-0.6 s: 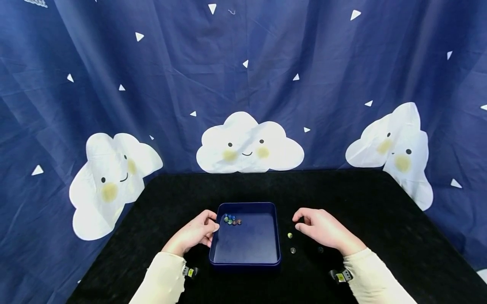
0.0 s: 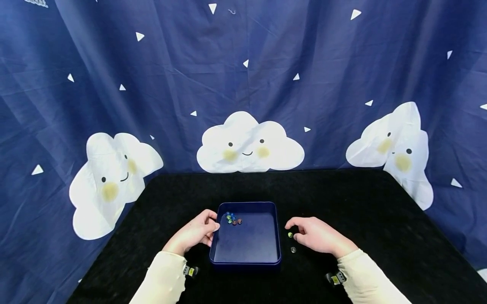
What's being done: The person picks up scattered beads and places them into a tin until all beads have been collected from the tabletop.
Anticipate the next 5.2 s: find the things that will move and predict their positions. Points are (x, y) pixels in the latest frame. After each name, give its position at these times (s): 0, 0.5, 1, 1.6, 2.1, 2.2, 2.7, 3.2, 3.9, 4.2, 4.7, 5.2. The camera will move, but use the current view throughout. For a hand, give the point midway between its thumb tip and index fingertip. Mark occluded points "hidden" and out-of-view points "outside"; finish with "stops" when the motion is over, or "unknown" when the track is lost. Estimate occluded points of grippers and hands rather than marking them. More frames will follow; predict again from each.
yellow-green glass bead: (290, 235) (293, 237) (294, 232) (289, 224) (281, 226) (280, 227) (276, 232) (275, 232) (225, 219) stops
right hand: (290, 233) (292, 240) (293, 234) (286, 226) (279, 228) (278, 229) (274, 233) (274, 234) (278, 231) (283, 228) (295, 224) (302, 230)

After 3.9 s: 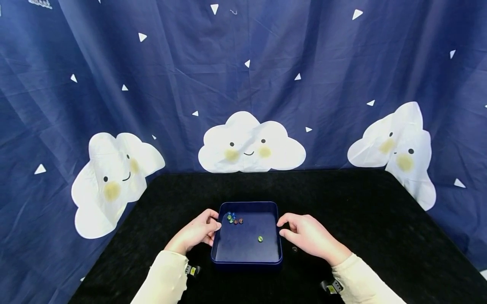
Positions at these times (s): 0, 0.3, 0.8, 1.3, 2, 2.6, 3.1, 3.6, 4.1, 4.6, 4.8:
clear gray glass bead: (294, 249) (294, 249) (294, 249) (294, 249) (294, 249) (292, 243) (287, 218) (274, 215) (246, 220) stops
right hand: (279, 231) (284, 228) (297, 224) (303, 229) (295, 247) (291, 243) (287, 220) (275, 215) (279, 213) (302, 217) (307, 221)

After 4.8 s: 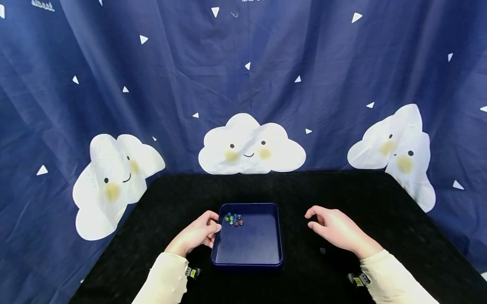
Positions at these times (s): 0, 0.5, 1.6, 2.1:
dark glass bead: (323, 251) (323, 251) (313, 235) (296, 226)
right hand: (308, 223) (319, 239) (313, 237) (296, 227)

